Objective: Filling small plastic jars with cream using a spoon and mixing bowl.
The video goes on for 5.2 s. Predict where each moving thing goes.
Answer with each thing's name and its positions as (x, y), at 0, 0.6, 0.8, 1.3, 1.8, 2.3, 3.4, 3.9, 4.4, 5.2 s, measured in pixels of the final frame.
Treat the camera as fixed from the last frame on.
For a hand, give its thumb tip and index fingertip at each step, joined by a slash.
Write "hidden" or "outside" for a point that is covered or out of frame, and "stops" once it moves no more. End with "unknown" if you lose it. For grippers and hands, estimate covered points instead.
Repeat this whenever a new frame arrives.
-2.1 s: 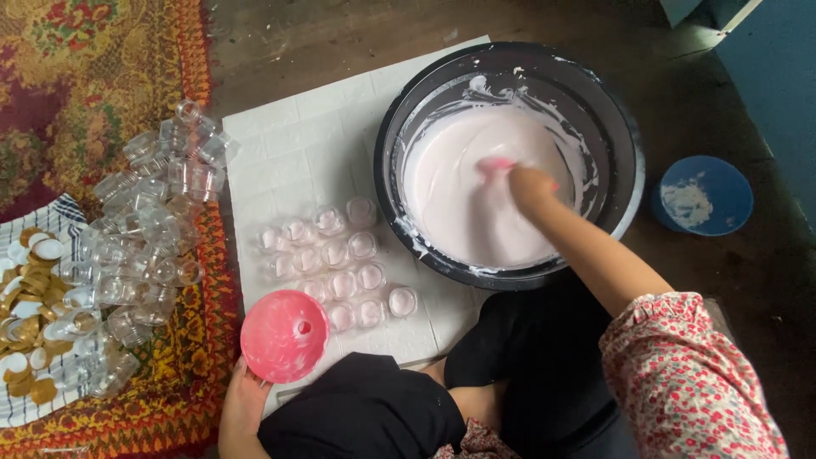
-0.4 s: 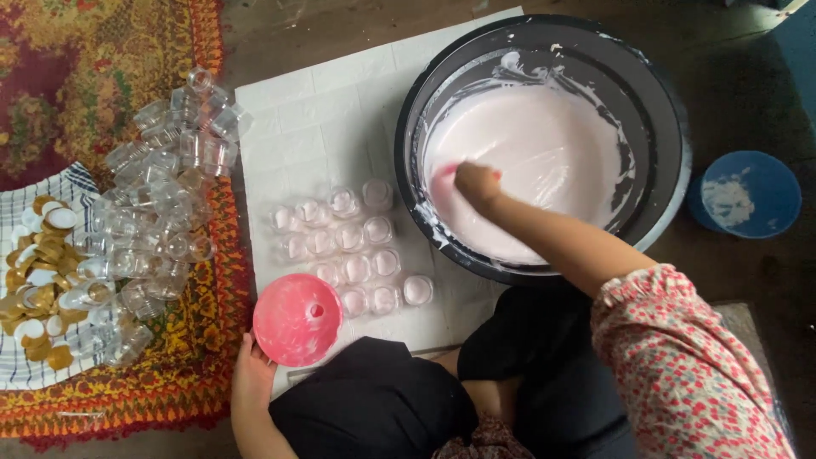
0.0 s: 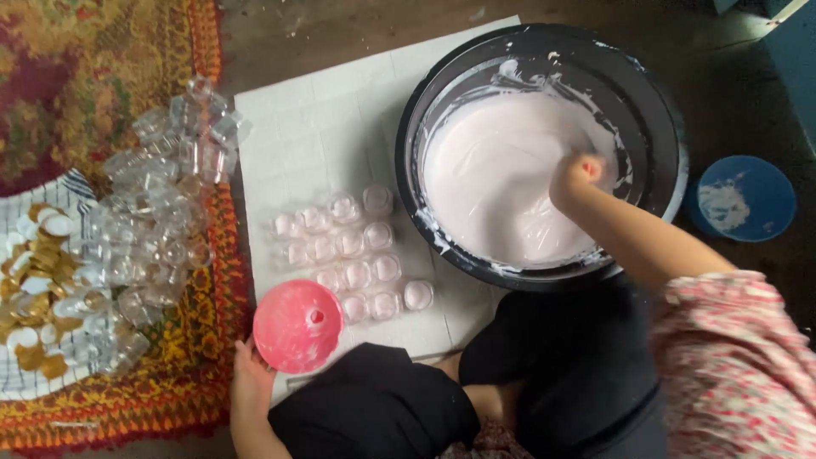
pink plastic spoon: (581, 167) (452, 170) (475, 219) (582, 121) (548, 122) (455, 160) (478, 198) (577, 152) (507, 185) (476, 201)
left hand: (236, 343)/(262, 331) (211, 357)/(262, 329) (199, 364)/(257, 326) (211, 358)/(265, 327) (214, 355)/(266, 328) (214, 350)/(264, 328) (227, 342)/(274, 321) (224, 345)/(270, 324) (228, 342)/(273, 324) (230, 344)/(276, 321)
right hand: (588, 177)/(593, 167) (476, 182)/(480, 176) (506, 226)/(504, 220) (586, 140)/(592, 134) (579, 141)/(584, 143) (486, 172)/(475, 159) (495, 193)/(495, 198) (592, 157)/(602, 161) (530, 188)/(541, 196) (509, 207)/(509, 219)

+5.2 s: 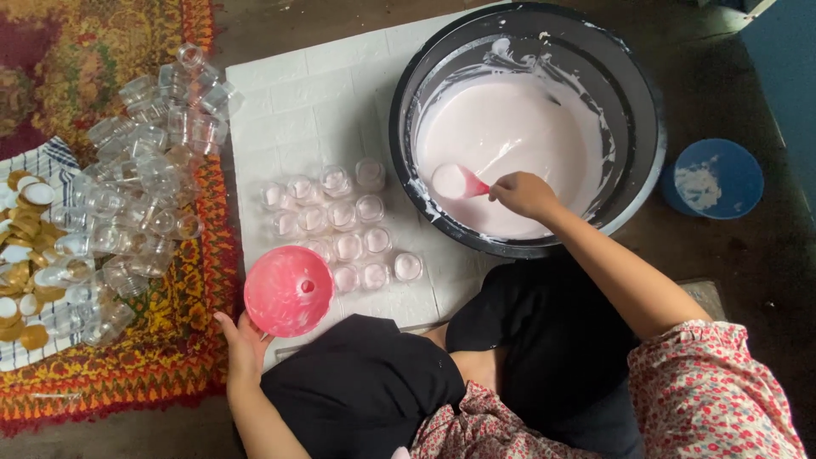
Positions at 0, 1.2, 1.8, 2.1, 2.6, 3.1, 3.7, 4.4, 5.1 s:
pink plastic spoon: (464, 184) (467, 177) (442, 184) (349, 236) (305, 264) (298, 265) (298, 268) (288, 267) (284, 284)
pink plastic funnel: (288, 291) (297, 282) (303, 281) (308, 279) (320, 276) stops
left hand: (214, 316)/(260, 297) (217, 310)/(265, 293) (232, 304)/(275, 290) (242, 300)/(281, 287) (277, 289)/(294, 280) (292, 298)/(290, 278) (297, 299)/(291, 276) stops
right hand: (496, 190)/(495, 203) (499, 192)/(500, 201) (479, 200)/(483, 204) (390, 245)/(402, 242) (346, 268)/(352, 262) (337, 267)/(346, 262) (335, 270)/(343, 262) (327, 268)/(329, 265) (320, 270)/(318, 265)

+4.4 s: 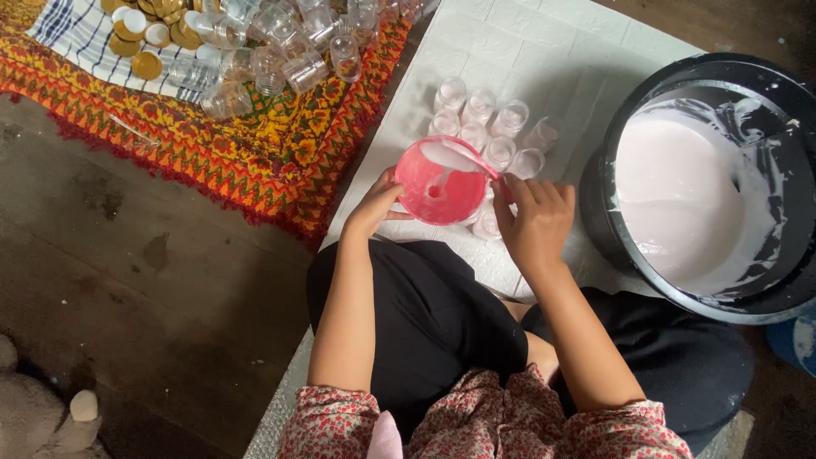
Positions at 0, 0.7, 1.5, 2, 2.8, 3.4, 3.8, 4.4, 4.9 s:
pink plastic spoon: (464, 156) (459, 168) (465, 177) (461, 173) (461, 149) (474, 178) (455, 198) (524, 168) (702, 226)
left hand: (408, 192)/(408, 166) (408, 194)/(408, 166) (410, 192)/(409, 166) (410, 191)/(409, 166) (412, 182)/(408, 167) (408, 170)/(405, 167) (408, 169)/(404, 168) (401, 171)/(398, 173) (388, 169)/(399, 174)
right hand: (497, 180)/(503, 178) (502, 177)/(506, 172) (495, 200)/(495, 200) (497, 201)/(495, 188) (497, 179)/(491, 161) (511, 203)/(501, 187) (499, 221)/(490, 213) (558, 205)/(547, 208) (730, 251)/(733, 261)

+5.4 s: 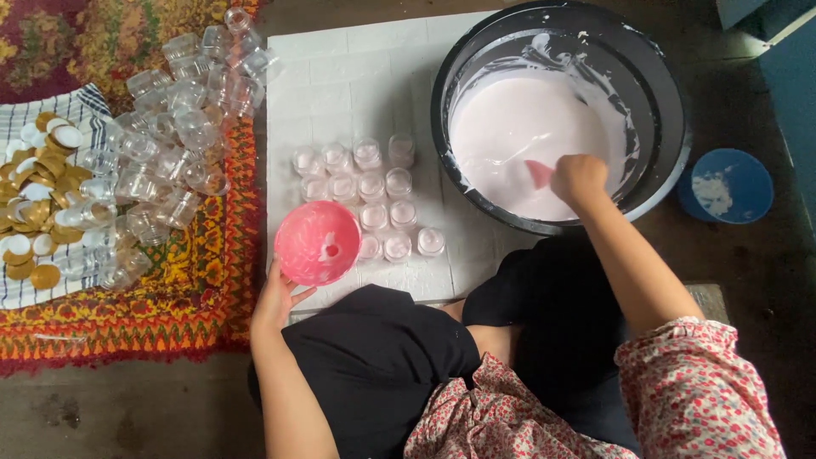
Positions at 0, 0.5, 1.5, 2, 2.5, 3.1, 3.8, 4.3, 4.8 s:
pink plastic spoon: (542, 173) (496, 180) (495, 164) (479, 159) (327, 237) (329, 249) (346, 210) (314, 242) (343, 260)
pink plastic funnel: (318, 242) (319, 245) (317, 246) (318, 244) (330, 241) stops
left hand: (273, 249)/(293, 253) (278, 250)/(292, 255) (280, 251)/(290, 258) (282, 253)/(291, 254) (272, 250)/(297, 252) (278, 248)/(299, 247) (289, 250)/(298, 242) stops
right hand: (561, 172)/(569, 179) (530, 178)/(532, 178) (532, 175)/(527, 177) (526, 168)/(526, 166) (373, 230)/(374, 225) (368, 242)/(366, 238) (379, 203)/(380, 205) (356, 233)/(345, 236) (379, 252)/(372, 256)

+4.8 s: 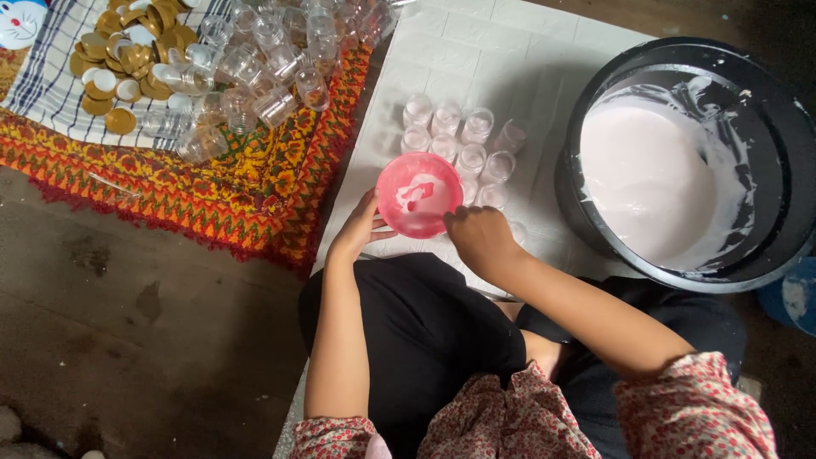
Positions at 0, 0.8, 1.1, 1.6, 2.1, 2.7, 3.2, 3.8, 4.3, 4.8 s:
pink plastic spoon: (427, 217) (420, 180) (420, 190) (427, 189) (419, 179) (412, 201) (416, 186) (420, 181) (417, 191) (426, 209)
left hand: (377, 186)/(381, 186) (391, 208)/(380, 187) (394, 213)/(383, 184) (394, 212)/(385, 182) (388, 210)/(376, 178) stops
right hand: (466, 223)/(456, 224) (458, 188)/(440, 182) (456, 197)/(443, 190) (469, 197)/(458, 192) (462, 194)/(445, 186) (454, 199)/(436, 200) (456, 190)/(448, 196) (468, 195)/(457, 200) (460, 198)/(442, 189) (468, 210)/(455, 207)

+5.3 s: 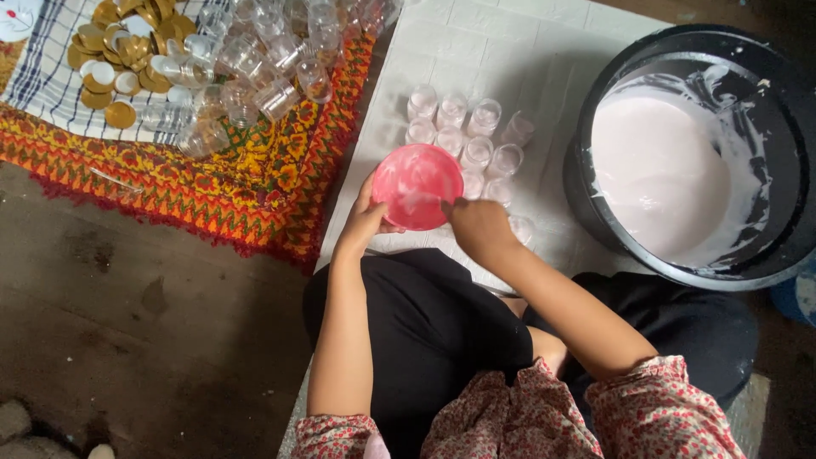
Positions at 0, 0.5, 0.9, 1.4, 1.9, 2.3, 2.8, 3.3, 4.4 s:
pink plastic spoon: (422, 200) (423, 182) (421, 197) (416, 186) (423, 191) (426, 200) (422, 183) (425, 185) (432, 206)
right hand: (462, 213)/(452, 206) (469, 204)/(448, 193) (463, 204)/(451, 200) (452, 204)/(447, 194) (466, 201)/(464, 201) (465, 214)/(458, 211) (462, 208)/(452, 198) (465, 210)/(457, 200) (466, 222)/(471, 221)

